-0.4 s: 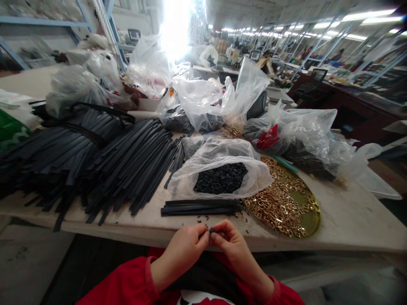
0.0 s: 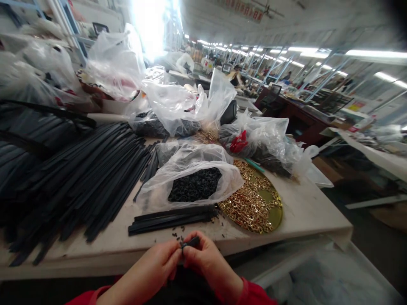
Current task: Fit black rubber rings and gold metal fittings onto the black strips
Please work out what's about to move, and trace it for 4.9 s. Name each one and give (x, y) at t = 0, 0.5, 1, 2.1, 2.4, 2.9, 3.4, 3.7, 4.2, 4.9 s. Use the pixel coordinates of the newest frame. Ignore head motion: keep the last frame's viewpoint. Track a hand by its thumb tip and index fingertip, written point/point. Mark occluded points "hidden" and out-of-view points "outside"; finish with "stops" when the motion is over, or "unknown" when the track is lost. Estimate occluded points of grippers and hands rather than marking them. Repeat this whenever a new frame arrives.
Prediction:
black strip: (187, 243) (188, 230) (186, 244) (182, 237) (179, 236) (181, 243) (184, 251) (181, 249) (182, 223) (177, 211)
gold metal fitting: hidden hidden hidden (188, 230) (183, 230) (187, 234) (183, 248) hidden hidden hidden
left hand: (182, 251)/(180, 267) (189, 233)/(192, 237) (184, 249)/(186, 254) (188, 239)/(188, 248) (185, 238)/(185, 250) (177, 250)/(181, 260) (187, 252)/(184, 262) (186, 249)/(179, 262) (183, 228)/(187, 219) (175, 214)/(178, 221)
right hand: (186, 249)/(188, 242) (217, 210)/(217, 211) (221, 206)/(223, 207) (190, 232)/(190, 228) (185, 231)/(188, 229) (187, 235)/(189, 233) (194, 234)/(190, 243) (186, 245)/(189, 247) (194, 212)/(187, 208) (187, 199)/(188, 199)

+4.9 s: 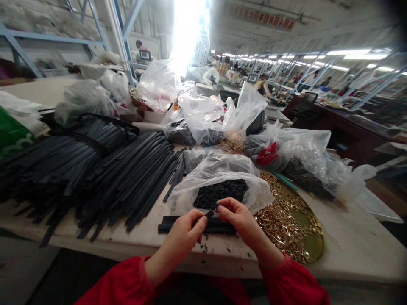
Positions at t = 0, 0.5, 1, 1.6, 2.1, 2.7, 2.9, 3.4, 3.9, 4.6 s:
black strip: (207, 216) (207, 229) (207, 231) (206, 226) (207, 231) (206, 242) (203, 241) (200, 243) (199, 252) (205, 258)
gold metal fitting: hidden hidden (205, 252) (206, 248) (206, 248) (205, 248) (203, 246) (209, 246) (213, 248) (218, 251)
black rubber ring: (216, 208) (214, 226) (213, 227) (209, 224) (211, 230) (211, 242) (207, 242) hidden hidden hidden
left hand: (207, 218)/(208, 226) (206, 233)/(208, 242) (207, 235)/(207, 245) (205, 227)/(206, 234) (204, 234)/(205, 243) (203, 250)/(210, 238) (201, 244)/(206, 233) (206, 246)/(204, 243) (206, 255)/(206, 256) (208, 266)/(209, 261)
right hand: (217, 206)/(216, 206) (215, 229)/(214, 226) (213, 230)/(216, 232) (215, 223)/(216, 225) (216, 228)/(216, 233) (214, 240)/(214, 239) (215, 237)/(208, 239) (211, 245)/(210, 248) (213, 242)/(213, 253) (210, 254)/(213, 256)

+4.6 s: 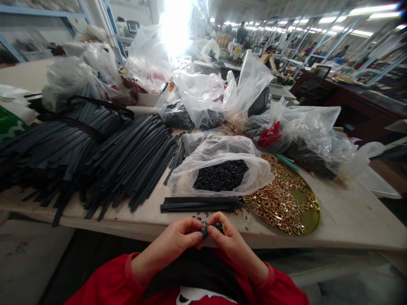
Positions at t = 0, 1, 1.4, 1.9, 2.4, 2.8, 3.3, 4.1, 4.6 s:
black strip: (203, 231) (203, 254) (204, 255) (205, 256) (207, 252) (209, 203) (190, 214) stops
black strip: hidden hidden hidden hidden hidden hidden hidden (166, 197) (199, 222)
left hand: (206, 237)/(208, 233) (204, 257)/(203, 271) (205, 257)/(205, 271) (209, 263)/(207, 278) (209, 257)/(209, 274) (201, 202)/(203, 203) (152, 165)/(151, 165) (176, 201)/(171, 193) (200, 227)/(202, 232)
right hand: (208, 228)/(211, 230) (210, 250)/(208, 252) (211, 248)/(209, 251) (210, 256)/(205, 252) (211, 254)/(204, 247) (223, 198)/(223, 195) (220, 207)/(221, 198) (211, 216)/(206, 214) (209, 207)/(210, 224)

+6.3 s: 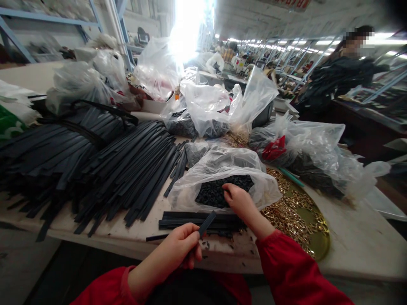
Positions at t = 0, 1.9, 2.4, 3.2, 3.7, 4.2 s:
black strip: (204, 226) (224, 228) (220, 237) (209, 252) (212, 240) (211, 237)
black rubber ring: hidden hidden hidden (227, 237) (212, 242) hidden
right hand: (225, 194)/(221, 191) (222, 256)/(215, 252) (217, 249)/(212, 246) (223, 233)/(218, 236) (219, 229)/(212, 231) (230, 196)/(230, 194)

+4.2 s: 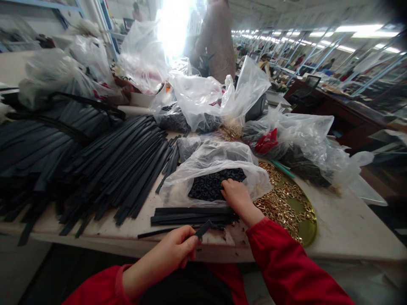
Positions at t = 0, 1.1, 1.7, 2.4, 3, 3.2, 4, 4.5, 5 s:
black strip: (201, 231) (210, 253) (212, 243) (207, 249) (204, 245) (204, 244) (201, 232) (198, 222) (196, 238)
gold metal fitting: hidden hidden hidden (218, 239) (198, 249) (201, 258) (196, 238) (195, 245) (195, 255)
black rubber ring: hidden hidden hidden hidden hidden hidden hidden (220, 191) (202, 236)
left hand: (201, 238)/(198, 247) (209, 262)/(205, 270) (212, 250)/(208, 259) (209, 256)/(208, 269) (206, 254)/(199, 260) (206, 252)/(198, 260) (201, 237)/(201, 240) (199, 227)/(198, 231) (195, 239)/(192, 251)
right hand: (222, 190)/(221, 188) (253, 216)/(255, 214) (253, 216)/(252, 215) (219, 237)/(211, 232) (205, 250)/(205, 257) (206, 248)/(204, 253) (221, 194)/(219, 194) (217, 195)/(218, 193) (211, 242)/(201, 235)

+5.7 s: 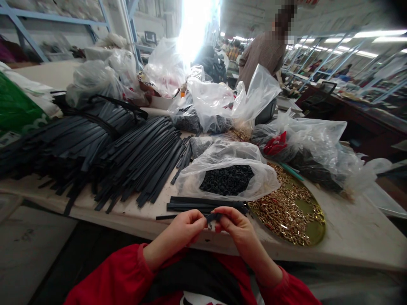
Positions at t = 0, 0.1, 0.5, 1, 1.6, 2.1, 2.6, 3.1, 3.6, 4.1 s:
black strip: (210, 218) (210, 216) (209, 220) (211, 226) (208, 222) (207, 228) (210, 232) (207, 230) (211, 242) (214, 255)
gold metal fitting: (211, 225) (212, 225) (210, 227) (211, 231) (212, 222) (208, 235) (214, 236) (220, 237) (226, 239) (229, 248)
black rubber ring: (216, 215) (217, 216) (217, 215) (215, 225) (213, 221) (211, 227) hidden hidden hidden hidden
left hand: (208, 219)/(203, 229) (208, 218)/(204, 228) (206, 222)/(205, 230) (208, 229)/(208, 240) (209, 224)/(212, 225) (206, 232)/(211, 227) (210, 230)/(208, 224) (210, 232)/(213, 232) (214, 248)/(217, 244) (221, 261)/(220, 256)
right hand: (219, 217)/(215, 212) (218, 216)/(216, 212) (219, 217)/(219, 214) (219, 223)/(216, 221) (217, 220)/(216, 215) (215, 228)/(214, 223) (218, 227)/(212, 225) (217, 223)/(220, 231) (215, 239)/(219, 240) (216, 246)/(221, 249)

